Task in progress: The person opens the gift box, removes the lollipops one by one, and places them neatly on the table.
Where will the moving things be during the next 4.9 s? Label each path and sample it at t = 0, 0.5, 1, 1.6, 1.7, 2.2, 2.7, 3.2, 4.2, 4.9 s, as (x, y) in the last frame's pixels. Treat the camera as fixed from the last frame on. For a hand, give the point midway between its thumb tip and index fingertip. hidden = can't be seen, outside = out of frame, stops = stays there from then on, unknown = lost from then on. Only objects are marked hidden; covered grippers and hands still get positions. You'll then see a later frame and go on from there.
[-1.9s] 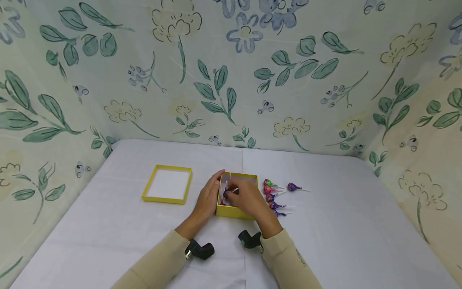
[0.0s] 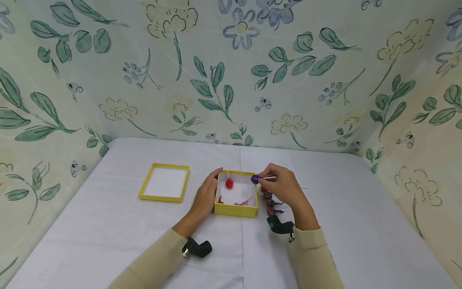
purple lollipop: (255, 179) (258, 182) (259, 183) (266, 180) (270, 177) (284, 186) (282, 187) (278, 190) (291, 190) (292, 194)
right hand: (263, 181) (268, 184) (268, 187) (273, 184) (279, 183) (293, 186) (291, 187) (287, 191) (301, 192) (302, 194)

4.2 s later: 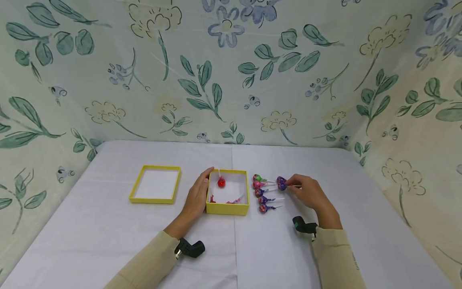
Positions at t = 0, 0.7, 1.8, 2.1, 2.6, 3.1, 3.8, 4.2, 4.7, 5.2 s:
right hand: (292, 187) (293, 189) (293, 189) (293, 188) (293, 183) (278, 180) (250, 185) (233, 186) (220, 189) (215, 191)

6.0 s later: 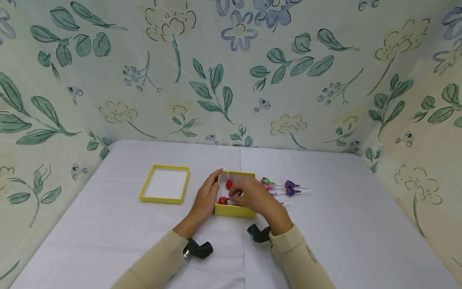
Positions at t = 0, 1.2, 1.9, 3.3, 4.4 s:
red lollipop: (223, 201) (225, 198) (224, 198) (225, 193) (255, 184)
right hand: (233, 200) (231, 200) (228, 200) (227, 195) (258, 185)

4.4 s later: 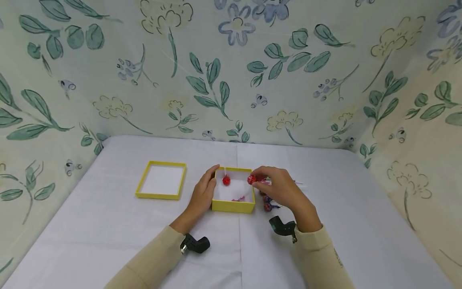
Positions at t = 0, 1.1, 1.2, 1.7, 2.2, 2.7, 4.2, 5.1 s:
red lollipop: (252, 180) (289, 188) (289, 190) stops
right hand: (255, 181) (291, 190) (293, 191) (294, 198) (293, 198) (293, 197) (296, 193) (273, 190)

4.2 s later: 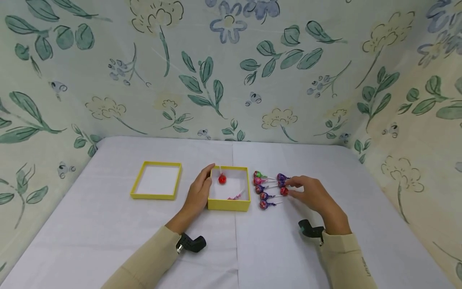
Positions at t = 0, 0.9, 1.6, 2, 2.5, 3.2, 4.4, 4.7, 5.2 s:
pink lollipop: (231, 198) (231, 198) (231, 198) (231, 198) (231, 198) hidden (224, 197) (223, 193) (223, 184)
right hand: (291, 190) (268, 188) (239, 188) (234, 192) (232, 200) (229, 201) (226, 199) (225, 195) (225, 185)

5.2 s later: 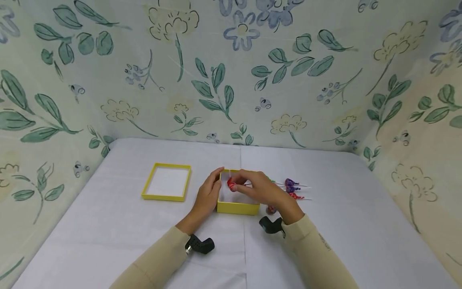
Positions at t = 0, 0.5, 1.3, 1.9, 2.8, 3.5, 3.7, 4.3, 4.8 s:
pink lollipop: (233, 187) (259, 183) (292, 195) (295, 195) (296, 202) (295, 201) (295, 202) (297, 201) (299, 200)
right hand: (235, 188) (261, 184) (294, 196) (301, 199) (297, 203) (298, 201) (297, 201) (279, 193) (250, 187)

